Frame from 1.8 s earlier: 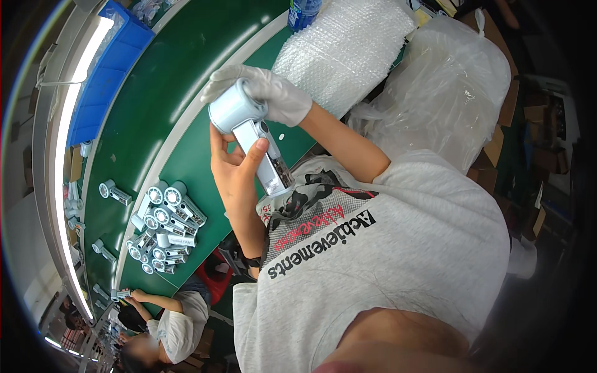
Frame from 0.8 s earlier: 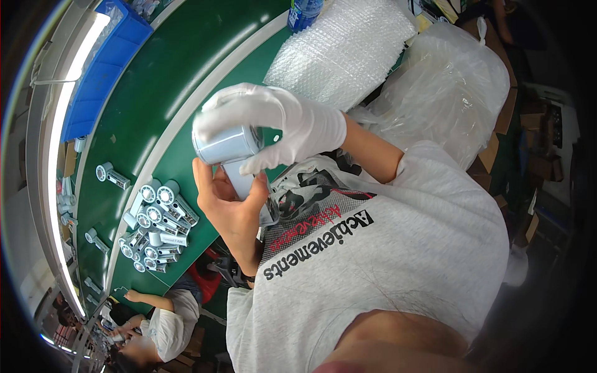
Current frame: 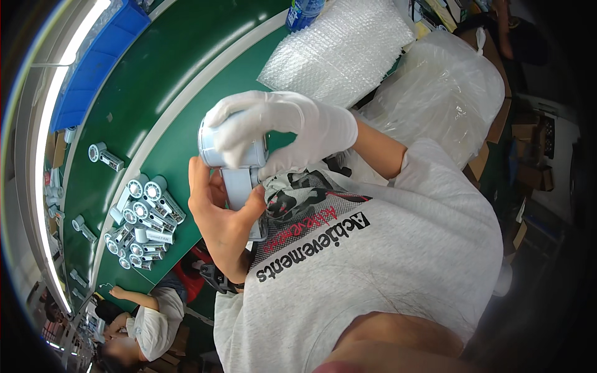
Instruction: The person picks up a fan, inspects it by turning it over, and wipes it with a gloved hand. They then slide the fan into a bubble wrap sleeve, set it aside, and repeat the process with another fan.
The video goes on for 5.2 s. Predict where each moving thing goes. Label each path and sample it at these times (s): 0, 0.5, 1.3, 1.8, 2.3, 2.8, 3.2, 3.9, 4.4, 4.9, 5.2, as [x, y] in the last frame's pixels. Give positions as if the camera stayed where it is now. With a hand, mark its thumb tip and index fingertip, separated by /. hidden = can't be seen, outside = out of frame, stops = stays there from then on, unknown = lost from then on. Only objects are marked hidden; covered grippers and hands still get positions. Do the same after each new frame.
light blue handheld fan: [238, 170] [245, 147] [267, 132] [238, 177] [206, 153] [209, 111] [201, 117] [305, 100] [262, 114] [204, 11] outside
light blue handheld fan: [105, 157] [105, 157] [105, 157] [105, 157] [105, 157] [105, 157] [105, 157] [105, 157] [105, 157] [105, 157] outside
bubble wrap sleeve: hidden hidden hidden hidden hidden hidden hidden [223, 86] [218, 96] [198, 7] outside
left hand: [258, 191]/[227, 155] [259, 187]/[225, 154] [267, 161]/[219, 137] [199, 173]/[221, 141] [176, 136]/[206, 106] [151, 112]/[192, 66] [288, 87]/[283, 74] [245, 110]/[244, 106] [235, 106]/[236, 106] [244, 71]/[243, 66] [277, 117]/[272, 106]
right hand: [267, 180]/[211, 130] [259, 178]/[215, 125] [266, 178]/[216, 108] [233, 198]/[174, 110] [257, 181]/[217, 170] [245, 147]/[234, 122] [227, 79]/[208, 94] [311, 131]/[289, 108] [265, 138]/[264, 124] [211, 22]/[213, 22] [174, 47]/[182, 36]

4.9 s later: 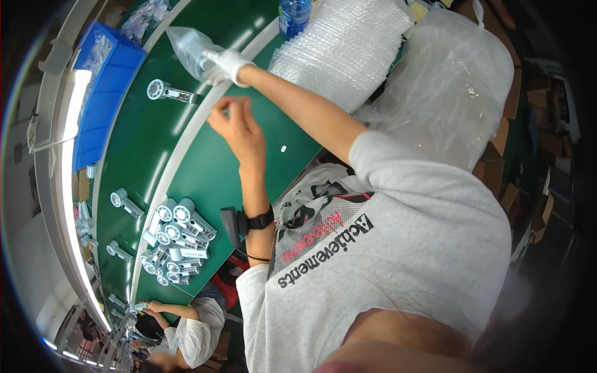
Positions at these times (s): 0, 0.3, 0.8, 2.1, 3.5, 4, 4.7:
light blue handheld fan: [201, 56] [181, 30] [181, 30] [181, 30] hidden hidden hidden
light blue handheld fan: [171, 92] [172, 77] [217, 168] [225, 176] [224, 144] [291, 95] [283, 137]
bubble wrap sleeve: [194, 53] [180, 29] [180, 29] [180, 29] hidden hidden hidden
left hand: [249, 106]/[248, 102] [287, 143]/[281, 134] [194, 177]/[222, 147] [248, 156]/[187, 174] [187, 127]/[204, 95] [313, 123]/[306, 114] [260, 130]/[261, 128]
right hand: [210, 59]/[212, 58] [182, 87]/[187, 76] [211, 140]/[210, 124] [210, 177]/[183, 141] [240, 172]/[228, 158] [303, 94]/[282, 99] [296, 149]/[291, 131]

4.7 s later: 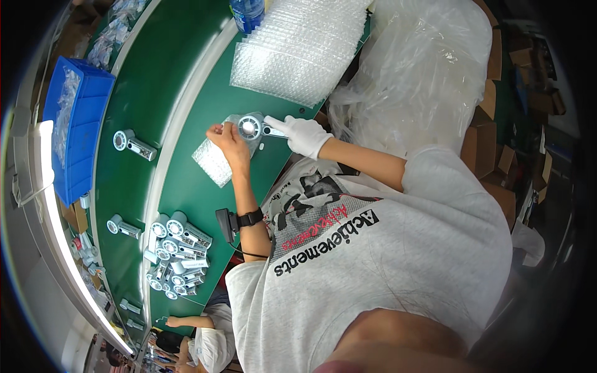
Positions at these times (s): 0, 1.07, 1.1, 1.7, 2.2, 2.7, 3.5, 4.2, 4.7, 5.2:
light blue handheld fan: [261, 129] [155, 47] [155, 47] [155, 47] [155, 47] [155, 47] hidden hidden hidden hidden
light blue handheld fan: [134, 145] [144, 87] [142, 92] [187, 161] [244, 189] [235, 168] [234, 182] [228, 122] [283, 76] [294, 82]
bubble wrap sleeve: [222, 154] [155, 49] [155, 49] [155, 49] [155, 49] [155, 49] hidden hidden hidden hidden
left hand: [236, 125]/[237, 123] [266, 285]/[252, 282] [284, 329]/[270, 336] [187, 176]/[163, 168] [253, 168]/[241, 157] [245, 163]/[205, 153] [192, 179]/[205, 146] [185, 117]/[182, 104] [280, 89]/[287, 81] [255, 114]/[254, 112]
right hand: [278, 140]/[269, 121] [156, 106]/[159, 89] [155, 106]/[157, 91] [225, 169]/[223, 151] [204, 178]/[185, 169] [202, 158]/[172, 144] [213, 177]/[175, 164] [251, 150]/[239, 118] [294, 76]/[271, 84] [311, 99]/[275, 98]

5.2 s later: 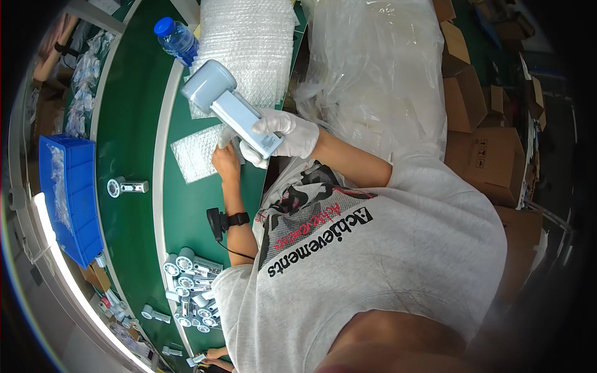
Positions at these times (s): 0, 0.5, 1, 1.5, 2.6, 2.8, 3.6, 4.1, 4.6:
light blue handheld fan: [231, 107] [234, 140] [205, 154] [150, 119] hidden hidden hidden hidden hidden
light blue handheld fan: [127, 187] [127, 187] [127, 187] [127, 187] [209, 191] [222, 195] [212, 190] [204, 211] [222, 206]
bubble wrap sleeve: [202, 152] [206, 170] [172, 139] [137, 119] hidden hidden hidden hidden hidden
left hand: [229, 141]/[228, 139] [218, 149]/[219, 149] [206, 162]/[204, 161] [172, 149]/[170, 147] [191, 199]/[227, 175] [200, 199]/[241, 184] [224, 187]/[207, 184] [195, 227]/[178, 201] [178, 203]/[191, 171]
right hand: [256, 117]/[226, 127] [255, 157]/[240, 144] [217, 154]/[215, 157] [149, 113]/[146, 116] [176, 183]/[164, 177] [182, 183]/[165, 176] [187, 187]/[161, 176] [185, 206]/[149, 183] [209, 205]/[175, 207]

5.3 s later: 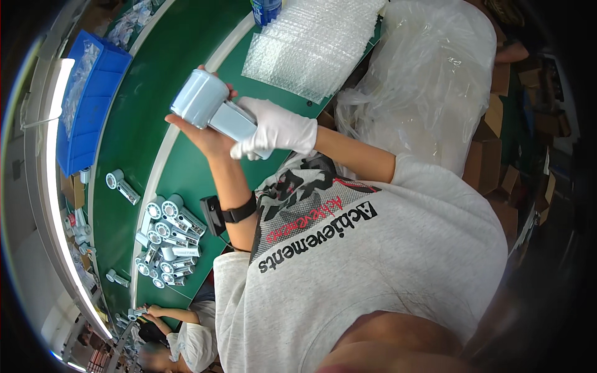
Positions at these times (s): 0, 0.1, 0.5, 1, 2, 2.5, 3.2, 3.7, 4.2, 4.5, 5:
light blue handheld fan: [220, 114] [232, 109] [249, 72] [298, 91] [262, 58] [259, 61] outside stops
light blue handheld fan: [122, 186] [122, 186] [122, 186] [122, 186] [122, 186] [122, 186] [122, 186] [122, 186] [122, 186] [122, 186] [154, 79]
bubble wrap sleeve: hidden hidden hidden [243, 86] [236, 24] [242, 41] outside stops
stack of bubble wrap sleeves: [313, 47] [313, 47] [313, 47] [313, 47] [313, 47] [313, 47] [313, 47] [349, 21] [322, 43] [299, 57] [296, 54]
left hand: [169, 111]/[199, 73] [183, 99]/[215, 60] [314, 89]/[305, 81] [270, 90]/[268, 95] [239, 86]/[237, 83] [230, 95]/[228, 94] [127, 42]/[122, 39] [313, 97]/[284, 70] [323, 82]/[266, 55] [296, 86]/[241, 73] [188, 75]/[154, 95]
right hand: [240, 146]/[231, 124] [238, 123]/[226, 119] [258, 70]/[244, 67] [303, 112]/[300, 87] [258, 88]/[262, 80] [261, 75]/[253, 66] [314, 3]/outside outside [324, 24]/[324, 29] [321, 20]/[327, 18] [272, 119]/[270, 90]

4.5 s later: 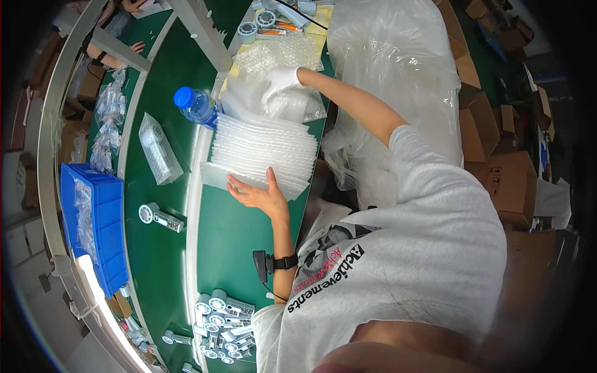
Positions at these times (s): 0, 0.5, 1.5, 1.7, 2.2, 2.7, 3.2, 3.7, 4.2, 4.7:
light blue handheld fan: [160, 218] [163, 202] [227, 266] [230, 271] [229, 277] [218, 277] [240, 285] [222, 286] [236, 271] [228, 251]
left hand: [273, 166]/[228, 175] [188, 187]/[167, 211] [266, 242]/[240, 236] [267, 243]/[239, 238] [265, 244]/[222, 248] [252, 242]/[202, 263] [220, 281]/[221, 251] [201, 284]/[199, 253] [221, 246]/[216, 215] [263, 213]/[257, 214]
right hand: [266, 97]/[271, 90] [267, 202]/[255, 181] [220, 247]/[204, 242] [222, 254]/[205, 250] [208, 238]/[187, 229] [214, 267]/[186, 239] [231, 282]/[187, 273] [275, 285]/[229, 280] [253, 256]/[242, 256] [242, 202]/[229, 217]

